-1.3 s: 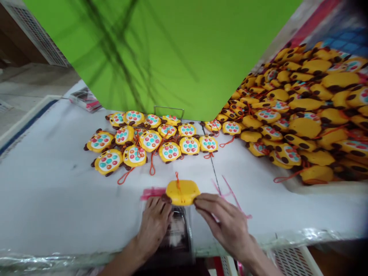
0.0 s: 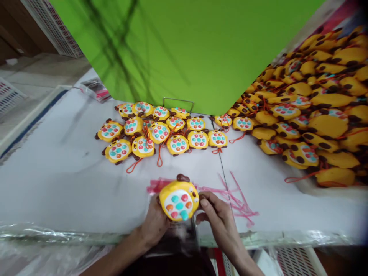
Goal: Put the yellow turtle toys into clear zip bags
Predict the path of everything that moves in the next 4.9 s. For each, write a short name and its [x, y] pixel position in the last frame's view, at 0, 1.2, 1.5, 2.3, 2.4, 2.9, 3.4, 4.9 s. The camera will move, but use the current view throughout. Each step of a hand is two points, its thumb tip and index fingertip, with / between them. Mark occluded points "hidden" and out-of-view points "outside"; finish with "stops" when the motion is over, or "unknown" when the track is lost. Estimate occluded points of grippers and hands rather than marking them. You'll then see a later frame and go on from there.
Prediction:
yellow turtle toy: [179, 201] [180, 202] [185, 203] [176, 209] [178, 210] [180, 217] [180, 239] [176, 239]
clear plastic bag: [181, 230] [169, 227] [175, 226] [173, 220] [174, 221] [176, 219] [177, 229] [171, 233]
left hand: [177, 206]/[181, 199] [163, 193]/[164, 199] [166, 190]/[167, 196] [166, 180]/[163, 184] [166, 181]/[164, 185] unknown
right hand: [201, 198]/[194, 200] [199, 196]/[198, 205] [202, 191]/[203, 201] [188, 210]/[185, 206] [190, 204]/[188, 208] [187, 201]/[184, 207] [180, 213]/[175, 216] [176, 202]/[170, 203]

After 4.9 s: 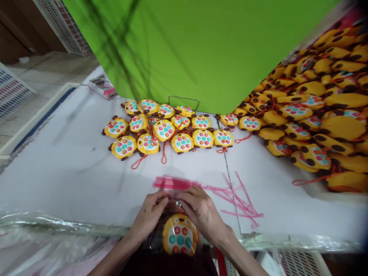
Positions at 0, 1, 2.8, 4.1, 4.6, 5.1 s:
yellow turtle toy: [180, 235] [183, 231] [27, 77] hidden hidden hidden
yellow turtle toy: [182, 143] [182, 143] [181, 142] [192, 170] [188, 175] [190, 205]
clear plastic bag: [175, 228] [179, 223] [27, 77] hidden hidden hidden
pink seal strip: [179, 199] [233, 209] hidden hidden hidden hidden
left hand: [170, 198]/[174, 199] [167, 199]/[166, 202] [166, 209]/[171, 196] [178, 206]/[182, 195] [179, 205]/[180, 194] [171, 207]/[176, 195]
right hand: [180, 199]/[175, 199] [249, 210]/[249, 211] [183, 138]/[183, 137] [188, 163]/[188, 155] [203, 170]/[200, 171] [220, 233]/[203, 225]

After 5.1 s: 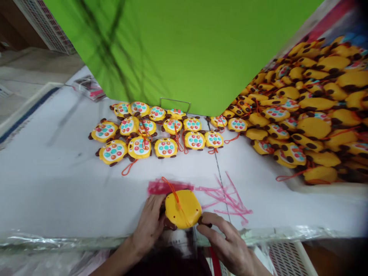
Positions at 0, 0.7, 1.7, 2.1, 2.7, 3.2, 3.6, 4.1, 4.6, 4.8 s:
yellow turtle toy: [183, 209] [180, 222] [177, 192] [175, 198] [177, 217] [177, 215] [178, 224] [176, 241] [176, 242] [178, 239]
clear plastic bag: [177, 232] [177, 232] [174, 232] [168, 228] [163, 235] [168, 230] [170, 232] [169, 237] [172, 238] [172, 232]
left hand: [164, 212]/[170, 198] [173, 218]/[177, 198] [173, 216]/[179, 213] [163, 210]/[166, 211] [162, 194]/[163, 201] [162, 192]/[163, 198] [163, 191]/[166, 195] [164, 201]/[167, 204] [166, 203]/[173, 205] [163, 201]/[167, 205]
right hand: [213, 235]/[196, 228] [207, 243]/[197, 229] [196, 207]/[193, 206] [196, 202]/[191, 201] [191, 203]/[186, 210] [189, 203]/[180, 199] [182, 218]/[181, 221] [180, 212]/[179, 216] [171, 197]/[168, 201] [203, 190]/[201, 192]

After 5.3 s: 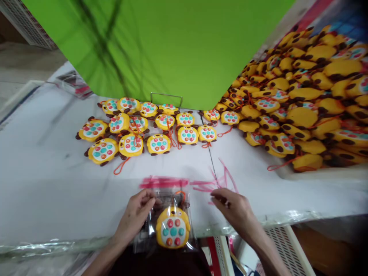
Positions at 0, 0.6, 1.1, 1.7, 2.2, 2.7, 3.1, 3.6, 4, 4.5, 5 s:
yellow turtle toy: [173, 228] [172, 227] [167, 230] outside hidden hidden hidden hidden hidden hidden hidden
yellow turtle toy: [159, 144] [159, 144] [159, 144] [158, 145] [162, 163] [168, 191] [165, 233] [164, 201] [166, 187] [167, 198] [167, 221]
clear plastic bag: [168, 221] [169, 222] [165, 225] outside hidden hidden hidden hidden hidden hidden hidden
clear plastic bag: hidden hidden hidden [165, 215] [165, 215] [165, 215] [165, 215] [165, 215] [167, 224] [157, 227] [158, 224]
left hand: [156, 198]/[156, 201] [152, 201]/[152, 204] [147, 208]/[139, 213] [147, 203]/[152, 197] [162, 203]/[167, 199] [161, 201]/[162, 188] [163, 201]/[169, 192] [166, 202]/[170, 199] [164, 210]/[171, 206] [147, 192]/[149, 194] [154, 187]/[156, 194]
right hand: [212, 198]/[210, 197] [192, 200]/[189, 203] [198, 197]/[190, 200] [160, 137]/[160, 136] [159, 159]/[164, 152] [177, 174]/[175, 175] [177, 217]/[169, 218] [184, 197]/[179, 197] [185, 192]/[181, 188] [186, 194]/[180, 194] [176, 203]/[171, 205]

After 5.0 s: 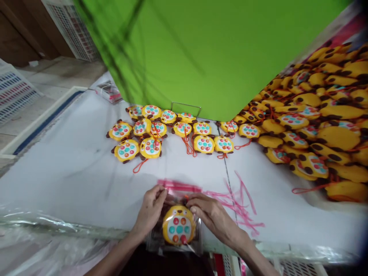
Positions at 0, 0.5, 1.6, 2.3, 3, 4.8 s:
yellow turtle toy: [179, 225] [179, 232] [182, 230] [182, 237] [179, 240] hidden
clear plastic bag: [175, 224] [175, 228] [180, 222] [182, 232] [179, 230] hidden
left hand: [169, 190]/[170, 196] [169, 193]/[171, 196] [167, 199]/[167, 202] [171, 204]/[170, 208] [169, 204]/[167, 208] unknown
right hand: [190, 209]/[184, 210] [187, 206]/[186, 210] [257, 220]/[255, 220] [191, 213]/[185, 216] [202, 212]/[201, 209] [209, 150]/[207, 147]

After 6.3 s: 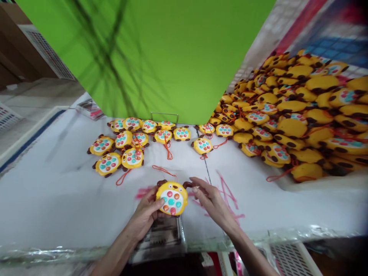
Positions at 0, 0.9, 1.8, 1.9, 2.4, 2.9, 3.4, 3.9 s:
yellow turtle toy: [171, 199] [163, 198] [163, 190] [164, 188] [159, 192] [163, 198] [160, 212] [157, 220]
left hand: [167, 198]/[167, 188] [164, 211]/[168, 208] [164, 210]/[170, 208] [163, 211]/[169, 211] [165, 212]/[169, 216] [147, 196]/[150, 198] [154, 190]/[156, 194] [155, 187]/[156, 191]
right hand: [193, 187]/[189, 181] [179, 185]/[176, 188] [183, 189]/[181, 188] [182, 188]/[180, 187] [178, 192]/[175, 190] [183, 196]/[178, 192] [178, 200]/[173, 206] [166, 210]/[164, 212]

